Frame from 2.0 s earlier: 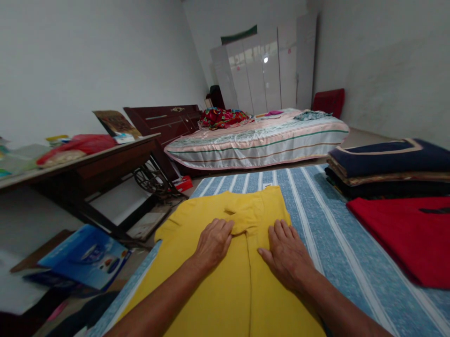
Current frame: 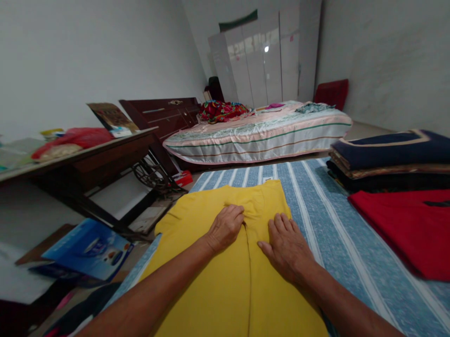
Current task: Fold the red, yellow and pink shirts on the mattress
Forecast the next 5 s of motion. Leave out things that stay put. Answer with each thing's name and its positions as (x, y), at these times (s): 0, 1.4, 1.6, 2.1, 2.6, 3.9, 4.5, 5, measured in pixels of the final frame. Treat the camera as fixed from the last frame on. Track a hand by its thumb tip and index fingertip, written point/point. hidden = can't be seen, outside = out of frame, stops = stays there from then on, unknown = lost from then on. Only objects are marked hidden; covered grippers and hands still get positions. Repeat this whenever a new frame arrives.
yellow shirt: (232, 260) (233, 262) (234, 262) (234, 265) (235, 270) (232, 270) (232, 269) (242, 270)
left hand: (242, 220)/(243, 222) (243, 222)/(245, 222) (243, 222)/(245, 223) (246, 225)/(245, 229) (251, 235)/(248, 240) (231, 237)/(229, 225) (232, 241)/(229, 242) (237, 251)/(239, 248)
right hand: (261, 242)/(270, 223) (262, 242)/(271, 223) (262, 242)/(271, 222) (262, 242)/(270, 223) (263, 242)/(269, 221) (258, 250)/(254, 247) (258, 250)/(251, 244) (258, 249)/(255, 250)

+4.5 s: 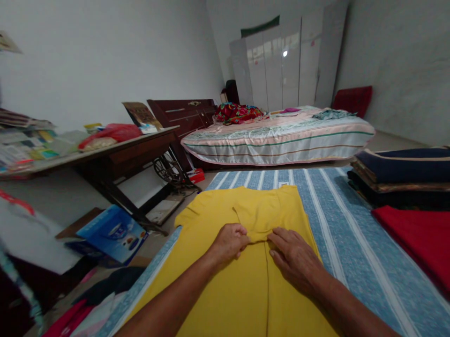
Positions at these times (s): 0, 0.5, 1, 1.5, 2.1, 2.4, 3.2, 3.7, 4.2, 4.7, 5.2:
yellow shirt: (250, 265) (259, 267) (250, 263) (249, 261) (252, 264) (252, 264) (253, 266) (254, 267) (261, 274) stops
left hand: (250, 239)/(247, 240) (255, 249)/(257, 246) (250, 226)/(247, 229) (235, 203)/(237, 204) (257, 239)/(250, 245) (256, 245)/(250, 248) (258, 239)/(249, 248) (254, 242)/(249, 252) (259, 251)/(258, 254) (258, 247)/(260, 251) (261, 251)/(261, 253)
right hand: (276, 250)/(268, 243) (276, 250)/(272, 250) stops

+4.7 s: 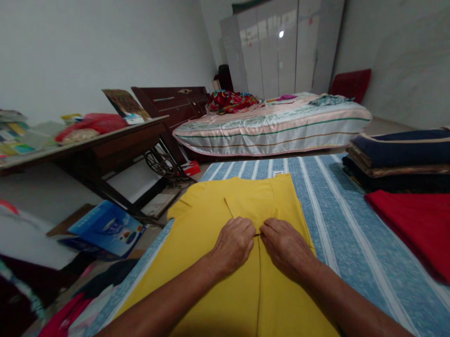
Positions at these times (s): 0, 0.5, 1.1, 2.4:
left hand: (249, 237)/(251, 241) (252, 241)/(252, 243) (252, 230)/(248, 237) (215, 266)/(211, 250)
right hand: (265, 236)/(264, 241) (266, 236)/(265, 242) (264, 239)/(264, 246) (267, 261)/(262, 248)

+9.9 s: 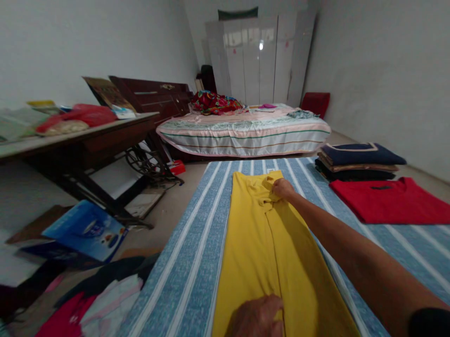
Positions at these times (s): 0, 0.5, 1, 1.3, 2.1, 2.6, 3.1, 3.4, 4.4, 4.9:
yellow shirt: (266, 239) (267, 237) (268, 241) (271, 248) (275, 252) (277, 253) (272, 254) (273, 255) (268, 254) (268, 243)
left hand: (274, 331)/(282, 318) (283, 331)/(291, 319) outside/(294, 324) outside outside outside outside outside unknown
right hand: (271, 187)/(273, 185) (269, 174)/(272, 177) (277, 181)/(276, 174) (291, 224)/(286, 222) outside (296, 323)/(290, 323) outside outside outside (276, 323)/(271, 325)

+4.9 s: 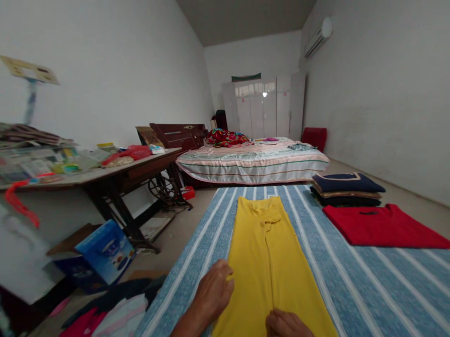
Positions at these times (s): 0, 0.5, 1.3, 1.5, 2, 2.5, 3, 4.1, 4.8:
yellow shirt: (266, 258) (262, 246) (251, 233) (253, 233) (264, 236) stops
left hand: (226, 280)/(233, 278) (241, 212)/(243, 212) (240, 208)/(241, 204) (240, 208)/(242, 205) (242, 209)/(241, 205) (241, 210)/(240, 206) (242, 209)/(242, 208) (245, 208)/(242, 206) (245, 206)/(246, 205)

